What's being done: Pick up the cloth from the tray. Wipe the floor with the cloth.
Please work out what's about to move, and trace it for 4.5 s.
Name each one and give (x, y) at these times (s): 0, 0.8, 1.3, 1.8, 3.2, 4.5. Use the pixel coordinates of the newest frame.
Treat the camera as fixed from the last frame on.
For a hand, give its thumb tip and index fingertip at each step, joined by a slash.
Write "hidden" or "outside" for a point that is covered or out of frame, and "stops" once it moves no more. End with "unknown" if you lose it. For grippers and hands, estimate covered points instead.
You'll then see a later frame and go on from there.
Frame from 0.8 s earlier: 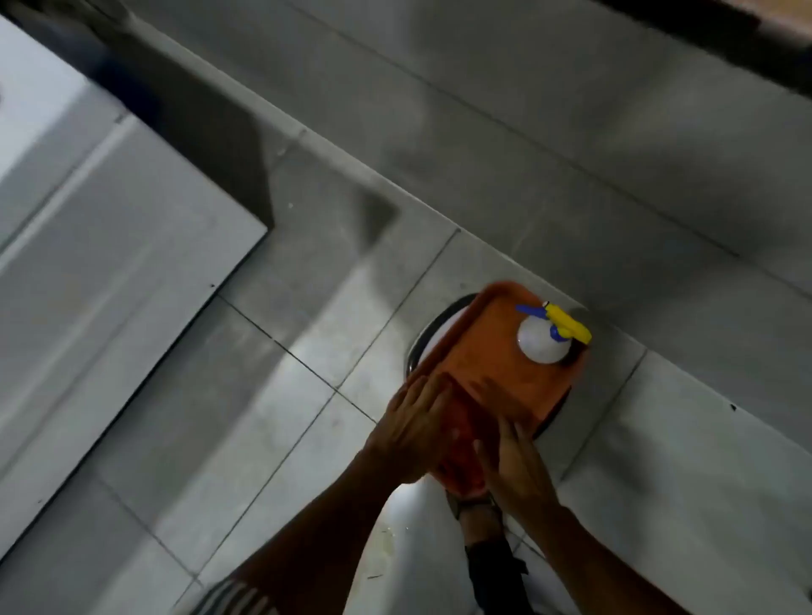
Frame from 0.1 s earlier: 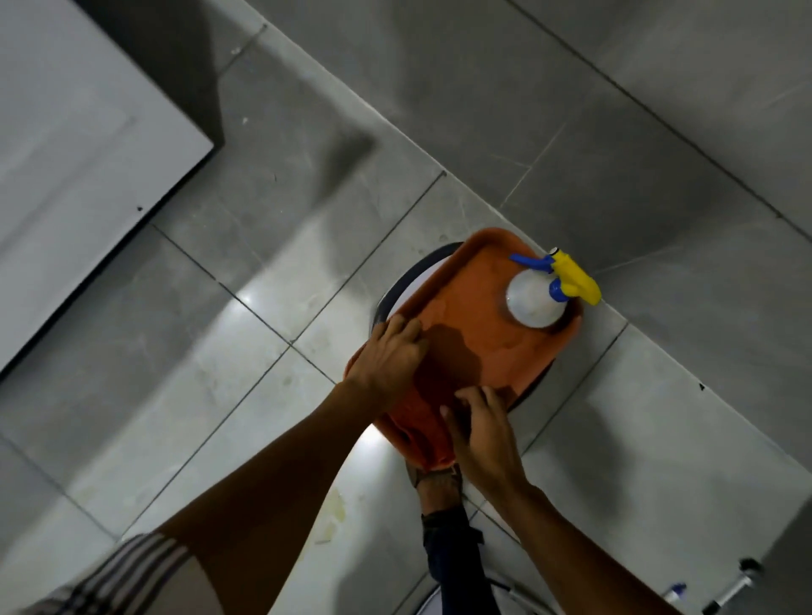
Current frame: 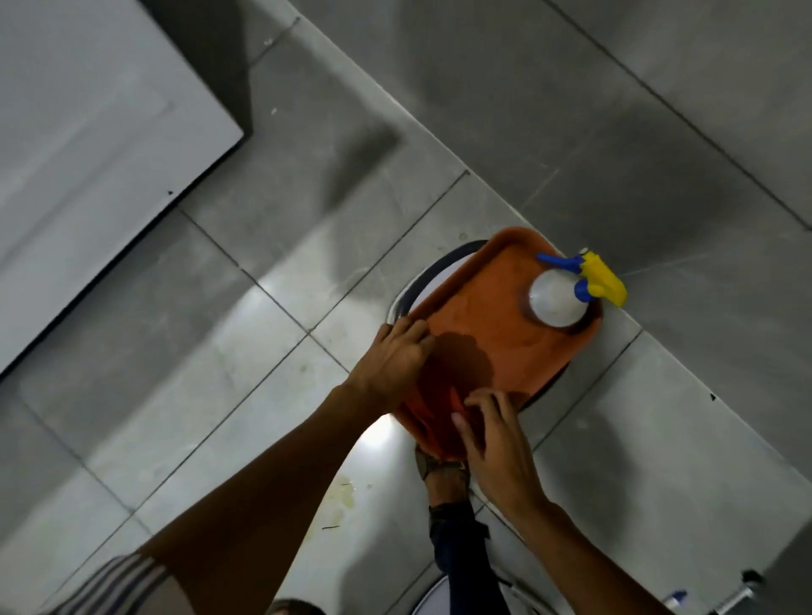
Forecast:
red cloth: (438, 399) (324, 462) (334, 470) (343, 526) (326, 470) (322, 473)
left hand: (428, 366)/(435, 339) (291, 471)/(300, 460) (243, 528)/(219, 519) (242, 530)/(219, 519) (246, 529)/(222, 518) (248, 529)/(222, 518)
right hand: (456, 416)/(462, 408) (337, 500)/(341, 485) (335, 492)/(324, 465) (340, 549)/(332, 517) (309, 481)/(310, 451) (304, 485)/(305, 454)

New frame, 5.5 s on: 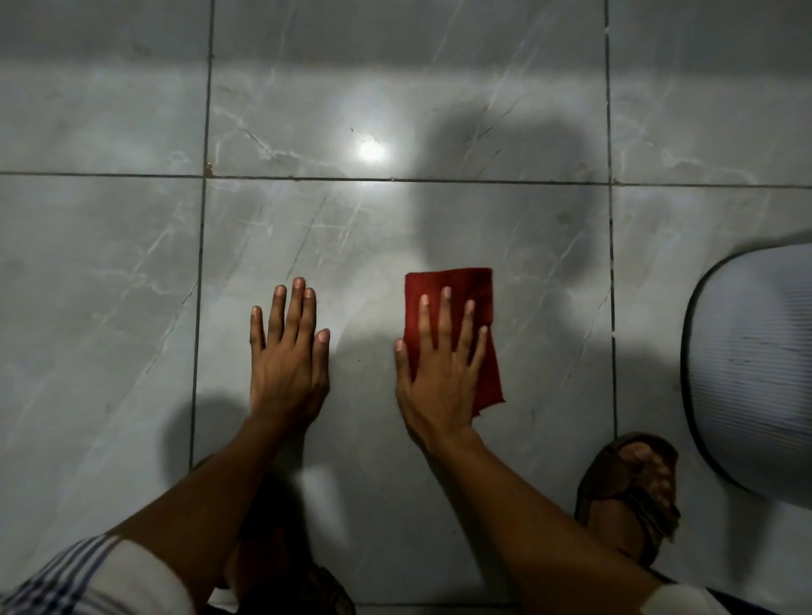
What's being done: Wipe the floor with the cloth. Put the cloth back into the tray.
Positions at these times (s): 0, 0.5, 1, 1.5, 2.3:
red cloth: (452, 340) (437, 362) (443, 354) (644, 445) outside
left hand: (319, 332)/(302, 286) (357, 340)/(367, 307) (371, 345)/(394, 317) (534, 330)/(582, 312) outside
right hand: (402, 341)/(435, 298) (387, 434)/(435, 394) (425, 419)/(436, 411) (696, 530)/(667, 505) outside

